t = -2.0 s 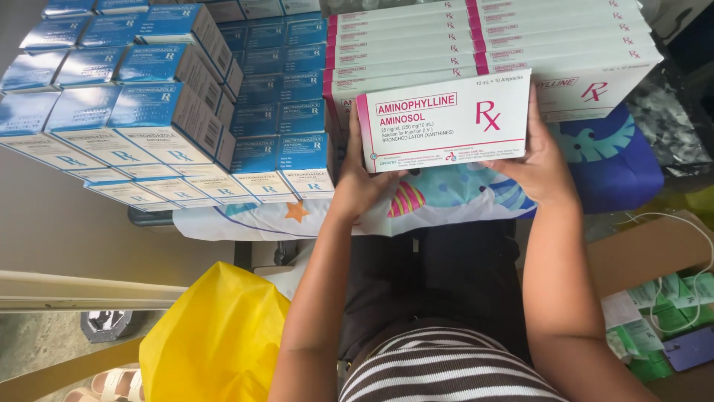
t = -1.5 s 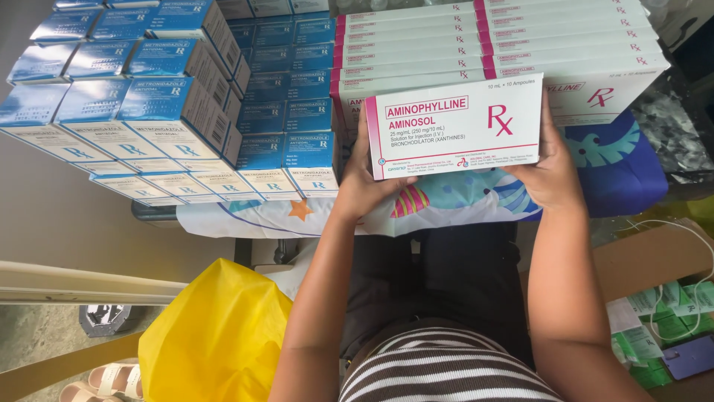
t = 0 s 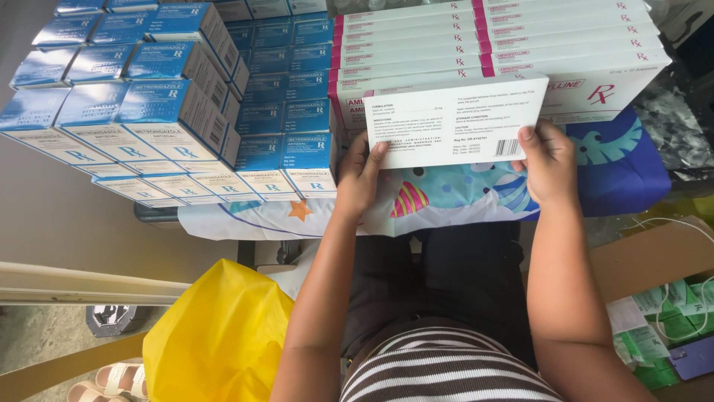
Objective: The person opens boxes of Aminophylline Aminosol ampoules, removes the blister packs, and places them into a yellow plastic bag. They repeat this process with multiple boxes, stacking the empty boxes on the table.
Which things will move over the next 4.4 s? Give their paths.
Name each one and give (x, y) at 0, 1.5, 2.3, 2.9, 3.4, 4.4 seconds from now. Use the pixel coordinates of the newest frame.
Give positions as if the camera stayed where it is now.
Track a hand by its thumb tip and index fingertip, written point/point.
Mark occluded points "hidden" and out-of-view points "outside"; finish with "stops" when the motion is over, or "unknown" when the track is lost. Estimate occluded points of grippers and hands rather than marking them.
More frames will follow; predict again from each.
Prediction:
white and pink Aminophylline box: (455, 122) (441, 133) (426, 140) stops
left hand: (385, 146)/(385, 132) (408, 171)/(361, 121) (476, 184)/(475, 104) (475, 177)/(470, 118) (484, 174)/(465, 117) (471, 179)/(469, 112)
right hand: (523, 129)/(513, 127) (513, 135)/(508, 127) (500, 143)/(501, 143) (512, 141)/(515, 130) (508, 141)/(512, 135) (494, 149)/(497, 148)

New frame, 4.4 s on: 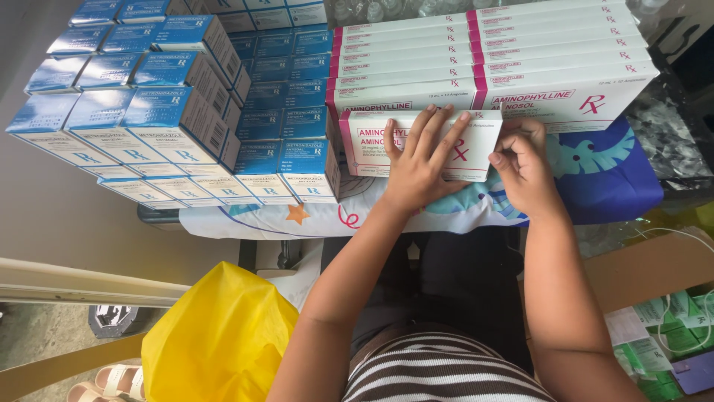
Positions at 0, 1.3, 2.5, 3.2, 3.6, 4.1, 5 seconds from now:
white and pink Aminophylline box: (421, 144) (419, 130) (432, 128) stops
clear blister tray of ampoules: hidden (607, 138) (433, 148) stops
left hand: (468, 182)/(464, 116) (462, 166)/(461, 116) (398, 168)/(385, 142) (400, 169)/(388, 144) stops
right hand: (490, 153)/(493, 151) (694, 139)/(689, 130) (496, 153)/(506, 105) (476, 163)/(510, 102) (475, 161)/(510, 102) (463, 168)/(511, 104) (456, 167)/(514, 103)

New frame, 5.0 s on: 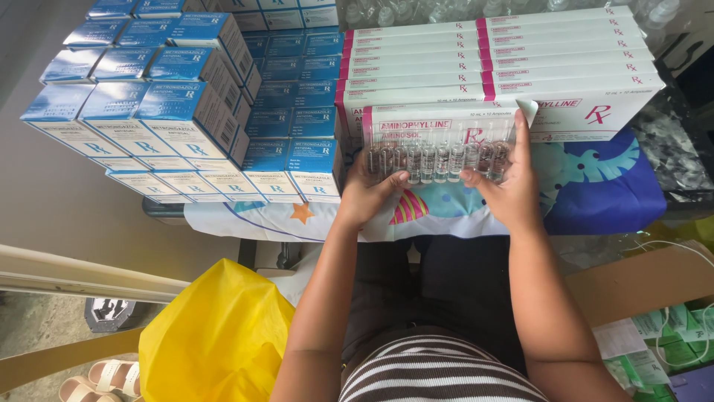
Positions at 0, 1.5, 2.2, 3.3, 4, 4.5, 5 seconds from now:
white and pink Aminophylline box: (440, 133) (450, 130) (456, 132) (449, 133) stops
left hand: (405, 174)/(394, 151) (419, 177)/(370, 140) (436, 177)/(369, 138) (420, 171)/(370, 140) (417, 170)/(368, 141) (417, 172)/(368, 144) (403, 170)/(369, 143)
right hand: (460, 172)/(520, 111) (461, 171)/(535, 110) (446, 179)/(539, 120) (446, 180)/(537, 120) stops

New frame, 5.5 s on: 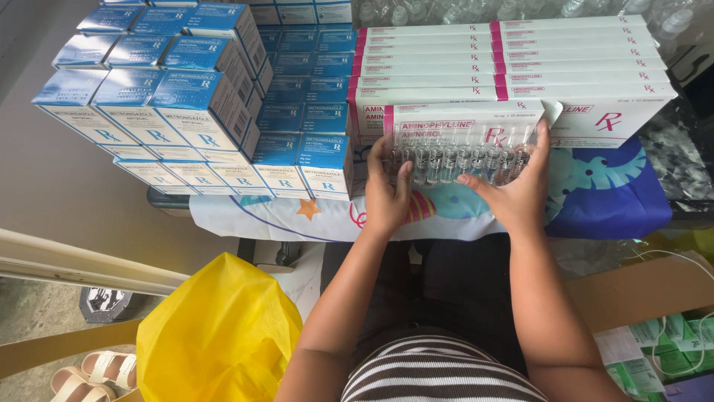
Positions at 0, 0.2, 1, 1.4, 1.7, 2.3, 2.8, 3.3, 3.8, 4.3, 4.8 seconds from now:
white and pink Aminophylline box: (463, 131) (463, 131) (463, 131) (463, 131) (463, 131) (463, 131) (463, 131) (463, 131) (463, 131) (462, 129) (439, 131)
clear blister tray of ampoules: (462, 156) (462, 156) (463, 157) (463, 158) (462, 158) (462, 157) (460, 156) (462, 156) (479, 152) (588, 161) (600, 167)
left hand: (410, 165)/(386, 137) (416, 167)/(387, 136) (398, 164)/(388, 138) (394, 164)/(388, 141) (400, 167)/(387, 142) (401, 164)/(388, 139) (413, 171)/(385, 141) (422, 174)/(387, 140) (429, 174)/(391, 132) (468, 174)/(468, 100) (424, 141)/(432, 99)
right hand: (460, 177)/(545, 124) (460, 178)/(545, 123) (461, 179)/(545, 126) (461, 179)/(545, 123) (461, 179)/(544, 124) (462, 178)/(544, 126) (461, 179)/(543, 127) (461, 179)/(543, 128) (470, 172)/(551, 126) (577, 186)/(672, 136) (599, 191)/(682, 150)

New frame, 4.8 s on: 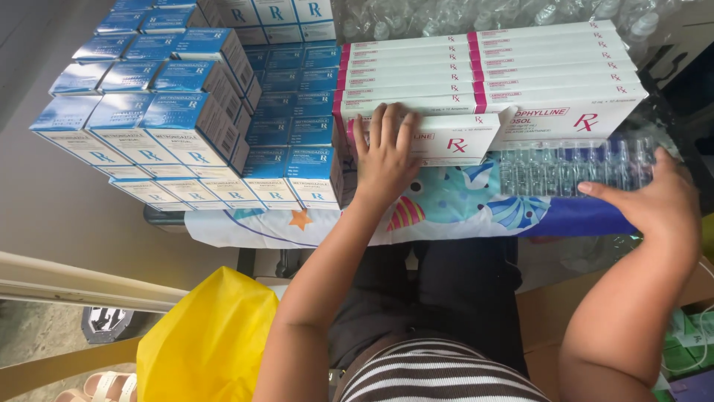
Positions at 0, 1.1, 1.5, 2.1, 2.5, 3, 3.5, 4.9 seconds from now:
white and pink Aminophylline box: (422, 140) (450, 191) (431, 180) (416, 172) (416, 169) (421, 167) (416, 200) (417, 196)
clear blister tray of ampoules: (577, 169) (606, 183) (606, 183) (606, 183) (606, 183) (606, 183) (595, 168) (595, 182)
left hand: (408, 150)/(413, 109) (448, 157)/(441, 148) (491, 244)/(507, 152) (479, 210)/(483, 137) (504, 238)/(482, 121) (480, 213)/(505, 141) (479, 236)/(473, 146) (478, 235)/(496, 140)
right hand: (584, 191)/(661, 149) (515, 173)/(538, 156) (520, 157)/(535, 147) (486, 197)/(500, 151) (488, 219)/(505, 161) (617, 165)/(659, 148) (628, 180)/(658, 178) (628, 178)/(657, 177)

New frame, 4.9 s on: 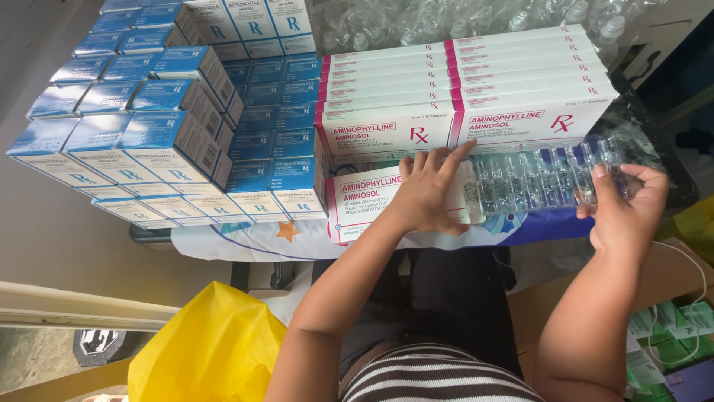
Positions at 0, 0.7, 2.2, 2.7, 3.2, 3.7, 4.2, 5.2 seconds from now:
white and pink Aminophylline box: (399, 200) (401, 201) (416, 149) (414, 146) (412, 150) (413, 150) (410, 150) (405, 151)
clear blister tray of ampoules: (548, 179) (547, 180) (402, 118) (386, 114) hidden hidden hidden hidden
left hand: (461, 235)/(471, 142) (465, 240)/(481, 142) (420, 156)/(341, 123) (380, 131)/(370, 116) (374, 125)/(370, 108) (375, 121)/(378, 113) (377, 128)/(376, 126) (373, 128)/(363, 134)
right hand: (601, 172)/(628, 170) (602, 174)/(624, 175) (477, 118)/(496, 99) (468, 112)/(462, 109) (453, 109)/(461, 92) (450, 113)/(456, 105) stops

